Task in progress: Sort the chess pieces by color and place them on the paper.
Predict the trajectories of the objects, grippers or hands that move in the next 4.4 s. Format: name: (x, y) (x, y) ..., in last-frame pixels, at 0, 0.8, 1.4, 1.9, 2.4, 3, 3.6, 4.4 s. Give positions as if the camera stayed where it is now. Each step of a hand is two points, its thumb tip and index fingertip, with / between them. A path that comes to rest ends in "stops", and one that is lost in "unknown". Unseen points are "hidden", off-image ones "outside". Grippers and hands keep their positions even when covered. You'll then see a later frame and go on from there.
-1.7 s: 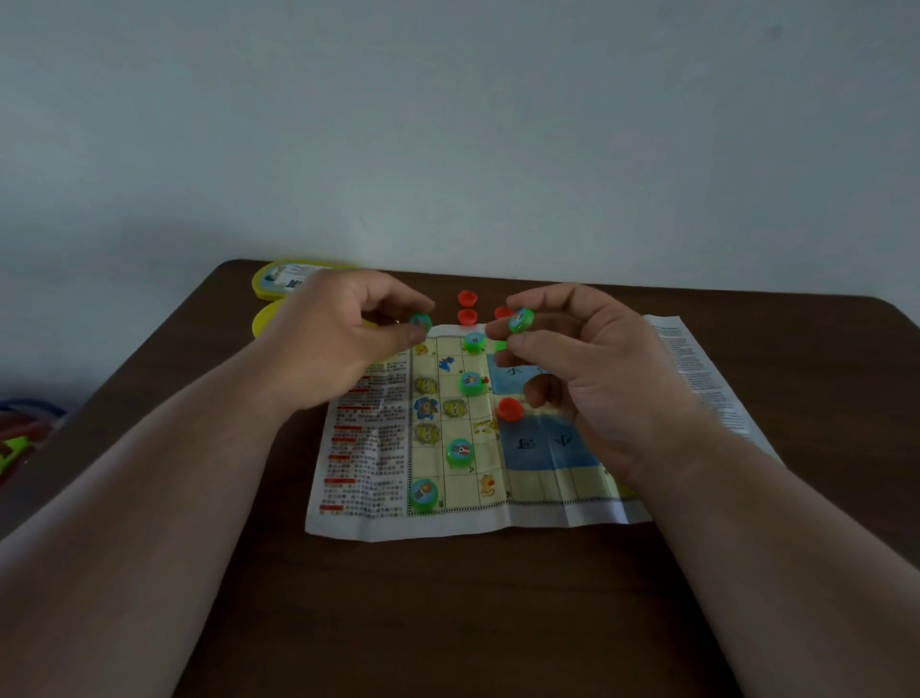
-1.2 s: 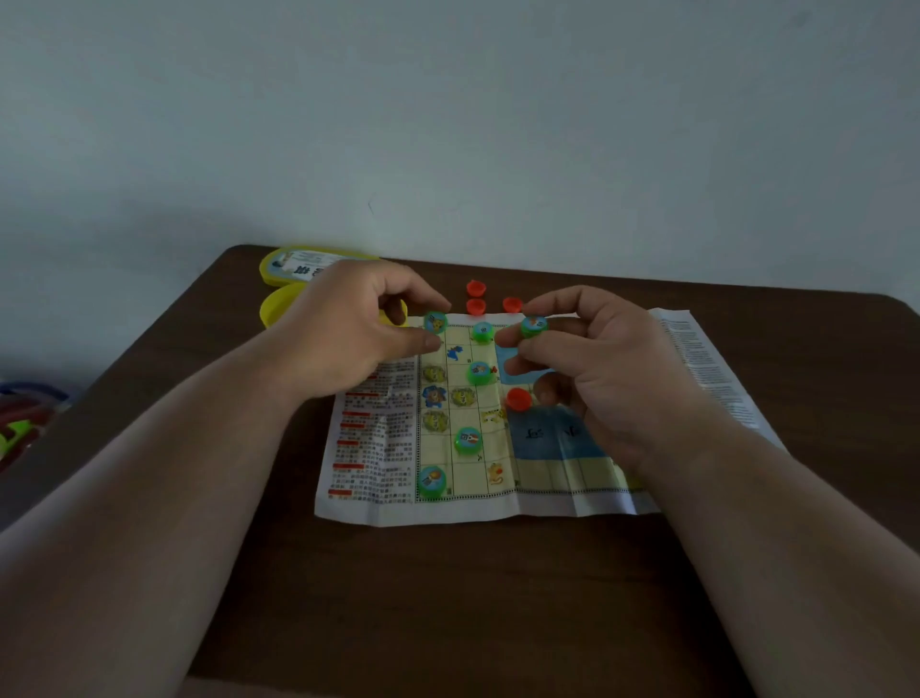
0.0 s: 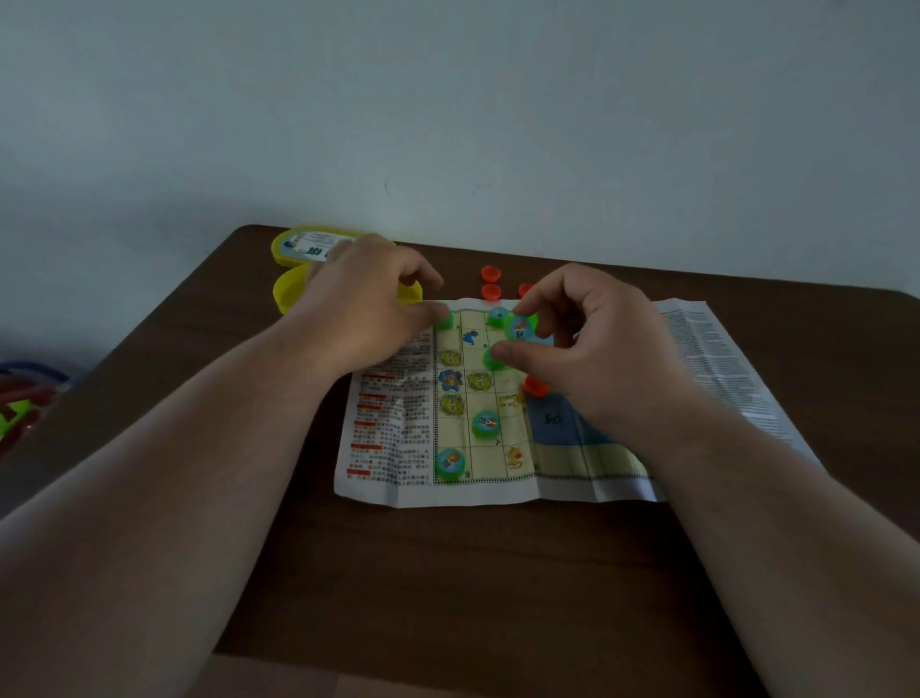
green round chess piece: (520, 327) (495, 297) (516, 300) (528, 415) (509, 452) stops
green round chess piece: hidden hidden hidden hidden hidden hidden (545, 286) (511, 308)
left hand: (455, 301)/(444, 281) (439, 274)/(426, 272) (443, 275)/(429, 274) (445, 277)/(433, 278) (428, 268)/(434, 277) (442, 266)/(447, 271) (469, 299)/(469, 280) (514, 329)/(513, 291)
right hand: (487, 349)/(524, 317) (469, 321)/(496, 294) (491, 322)/(521, 298) (509, 462)/(524, 403) (512, 315)/(538, 315) (520, 321)/(525, 308) (553, 288)/(551, 258) (524, 309)/(513, 282)

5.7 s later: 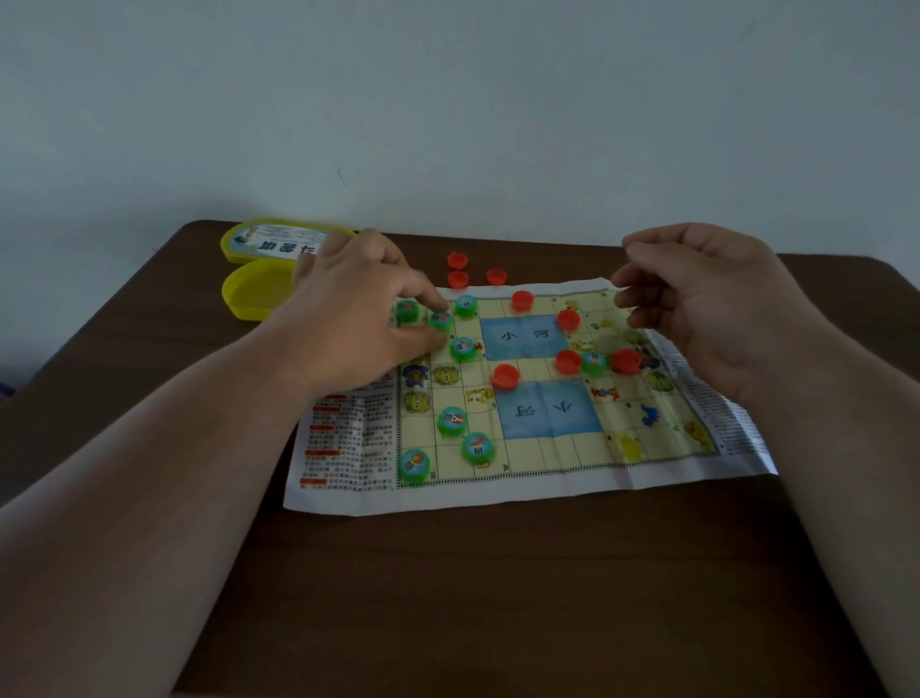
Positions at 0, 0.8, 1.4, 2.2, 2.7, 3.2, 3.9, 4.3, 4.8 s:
green round chess piece: (594, 364) (594, 364) (592, 350) (475, 393) stops
red round chess piece: (505, 377) (505, 377) (505, 377) (505, 377) (505, 377) (508, 368) (512, 357) (606, 320) (555, 309)
red round chess piece: (625, 361) (625, 361) (625, 361) (625, 361) (625, 361) (623, 361) (685, 279) (683, 278) (656, 304)
left hand: (453, 326)/(447, 291) (467, 303)/(445, 301) (431, 273)/(416, 282) (424, 264)/(408, 269) (441, 279)/(433, 283) (558, 379)/(540, 355) (562, 374)/(543, 360) (639, 335)/(634, 313) (576, 328)/(578, 293)
right hand: (633, 252)/(624, 253) (641, 243)/(629, 259) (586, 360)/(594, 343) (468, 403)/(466, 367) (631, 279)/(636, 284) (622, 375)/(615, 345) (710, 289)/(701, 270) (701, 293)/(696, 262) (667, 319)/(670, 298)

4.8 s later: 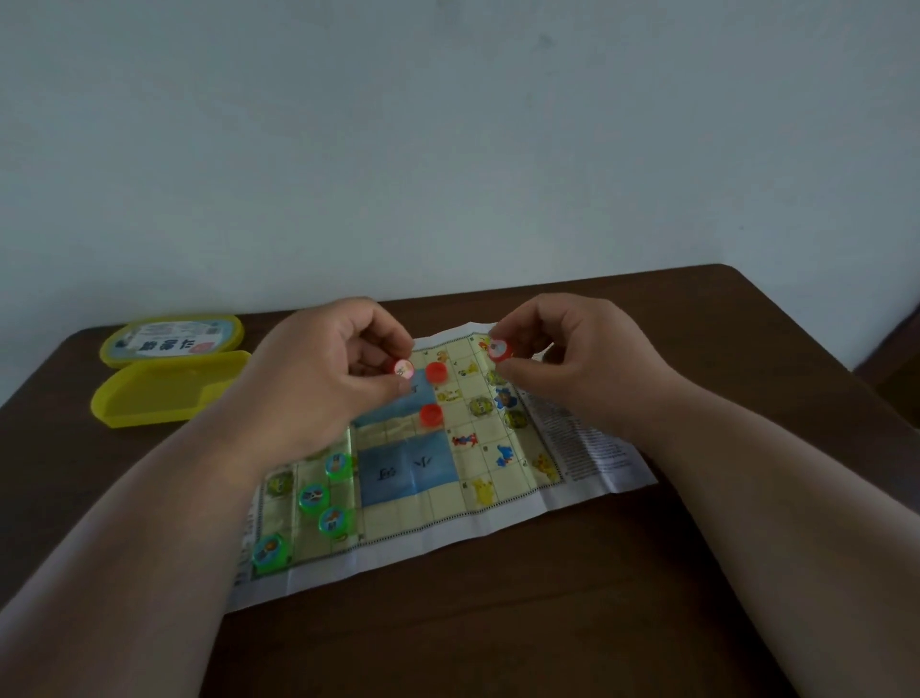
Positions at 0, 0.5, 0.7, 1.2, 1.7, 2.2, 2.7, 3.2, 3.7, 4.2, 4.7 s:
red round chess piece: (402, 370) (407, 376) (410, 377) (428, 375) (449, 398) stops
red round chess piece: (499, 348) (481, 501) stops
red round chess piece: (430, 414) (430, 414) (430, 414) (430, 414) (430, 414) (411, 380) (392, 346) (405, 360) (418, 372) (469, 434) (466, 438)
red round chess piece: (436, 371) (436, 371) (436, 371) (436, 371) (436, 371) (436, 371) (464, 331) (500, 357) (525, 334) (513, 341) (504, 376)
left hand: (417, 387)/(410, 355) (416, 395)/(417, 357) (418, 398)/(417, 359) (441, 385)/(421, 376) (459, 393)/(444, 382) (405, 338)/(427, 332) (405, 361)/(408, 334) (417, 368)/(417, 345) (431, 383)/(428, 362) (491, 451)/(485, 408) (378, 342)/(373, 344)
right hand: (500, 365)/(497, 345) (484, 523)/(466, 488) (483, 527)/(463, 480) (497, 337)/(504, 354) (509, 327)/(508, 352) (455, 363)/(430, 347) (455, 334)/(451, 329) (484, 375)/(494, 354) (518, 349)/(515, 322) (511, 354)/(505, 331) (497, 399)/(510, 368)

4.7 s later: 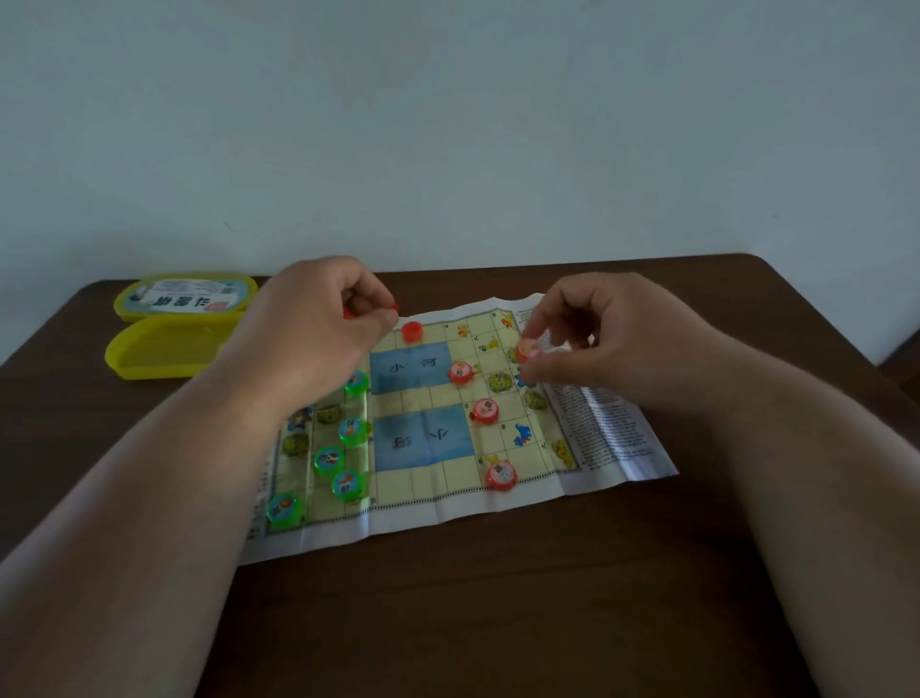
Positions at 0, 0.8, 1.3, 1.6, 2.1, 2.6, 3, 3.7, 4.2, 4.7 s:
red round chess piece: (526, 350) (554, 446) stops
red round chess piece: (413, 331) (382, 310) (363, 296) (357, 292) (391, 294) (433, 331) (446, 342) (485, 331) (485, 342) (485, 342)
red round chess piece: (392, 308) (392, 308) (392, 308) (386, 308) (473, 257) (548, 272) (529, 285) (556, 265) (556, 271) (529, 265)
left hand: (399, 308)/(394, 310) (417, 339)/(433, 332) (368, 295)/(368, 279) (360, 291)/(360, 274) (400, 294)/(397, 283) (445, 334)/(443, 323) (463, 349)/(462, 330) (504, 332)/(498, 316) (501, 309)/(496, 314) (379, 262)/(392, 268)
right hand: (520, 372)/(534, 342) (523, 292)/(533, 305) (418, 278)/(414, 270) (384, 316)/(388, 296) (473, 266)/(476, 267) (548, 280)/(540, 284) (532, 291)/(522, 296) (565, 270)/(533, 272) (559, 274)/(537, 267) (535, 272)/(533, 267)

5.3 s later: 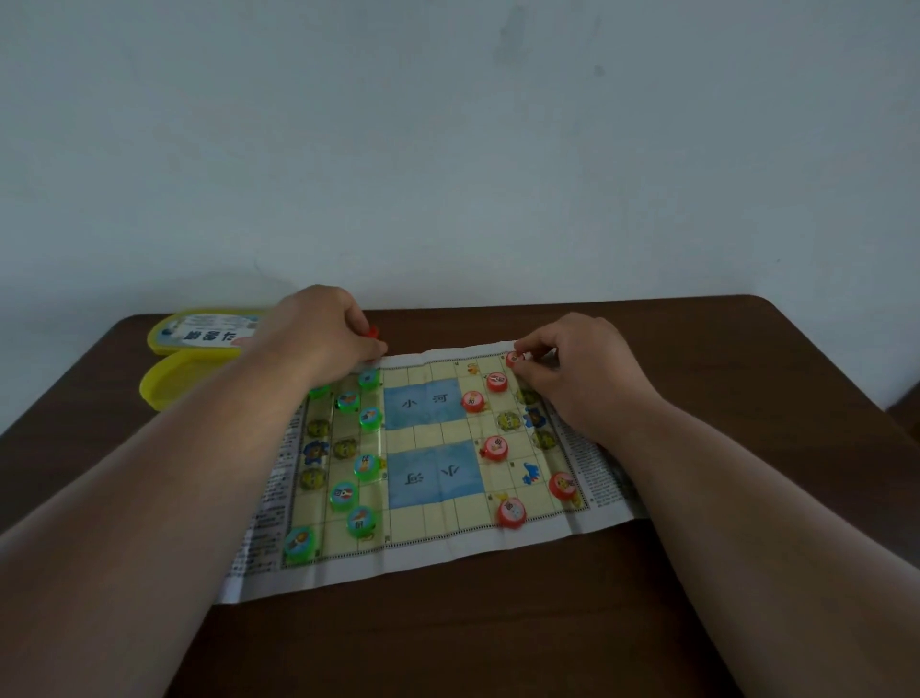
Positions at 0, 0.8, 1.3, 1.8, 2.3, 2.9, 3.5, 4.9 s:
red round chess piece: hidden (437, 332) (470, 343) (533, 455) (532, 463) stops
red round chess piece: (372, 332) (372, 332) (372, 332) (372, 332) (374, 333) (415, 370) (466, 414) (472, 365)
left hand: (392, 341)/(369, 335) (432, 341)/(445, 327) (482, 347)/(479, 332) (553, 469)/(546, 440) (385, 321)/(381, 311) (466, 331)/(456, 325) (495, 388)/(492, 379) (481, 375)/(478, 349)
right hand: (511, 354)/(512, 343) (539, 320)/(538, 314) (552, 314)/(541, 317) (554, 309)/(545, 318) (545, 313)/(535, 318) (542, 312)/(534, 317) (543, 313)/(535, 322) (538, 322)/(532, 327)

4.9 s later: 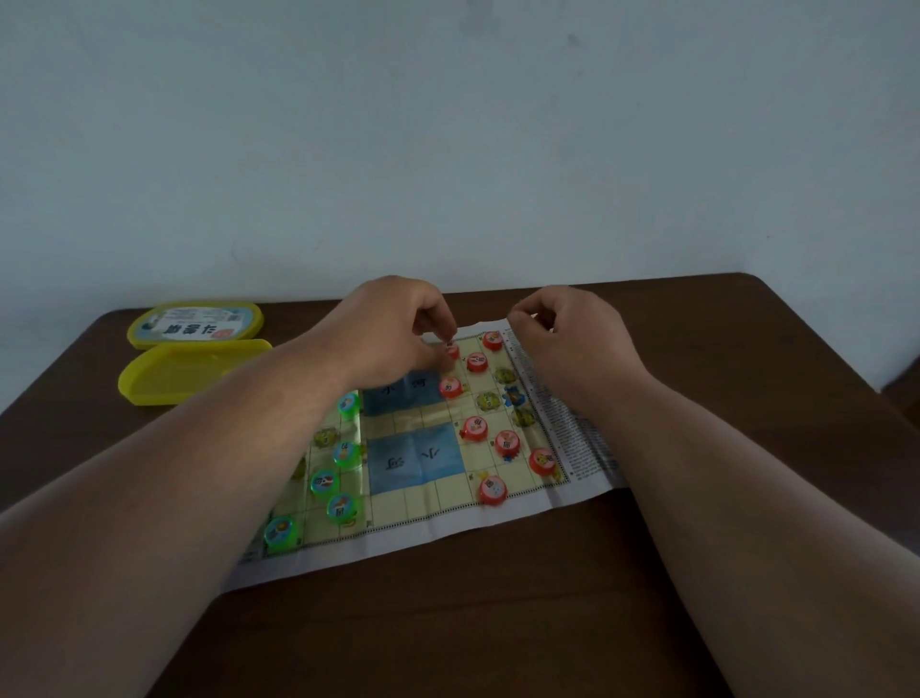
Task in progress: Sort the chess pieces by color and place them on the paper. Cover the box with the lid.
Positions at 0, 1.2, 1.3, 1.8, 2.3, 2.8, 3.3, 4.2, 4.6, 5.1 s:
yellow box lid with label: (195, 325) (195, 325) (195, 325) (176, 325) (113, 339) (121, 312) (175, 353) (184, 359) (173, 335) (170, 332)
yellow plastic box: (188, 371) (188, 371) (188, 371) (188, 371) (188, 371) (181, 371) (185, 380) (188, 379) (185, 352) (185, 348)
left hand: (461, 360)/(458, 334) (179, 305)/(189, 304) (148, 317)/(159, 310) (127, 342)/(162, 323) (135, 356)/(125, 325) (126, 341)/(101, 319) (168, 378)/(160, 343) (167, 382)/(179, 356) (157, 347)/(168, 330) (154, 342)/(161, 317)
right hand: (518, 305)/(512, 311) (525, 308)/(528, 312) (520, 298)/(519, 306) (309, 316)/(325, 289) (223, 406)/(238, 313) (244, 389)/(252, 287) (248, 382)/(252, 325) (236, 382)/(252, 325) (238, 371)/(249, 324) (282, 332)/(279, 306)

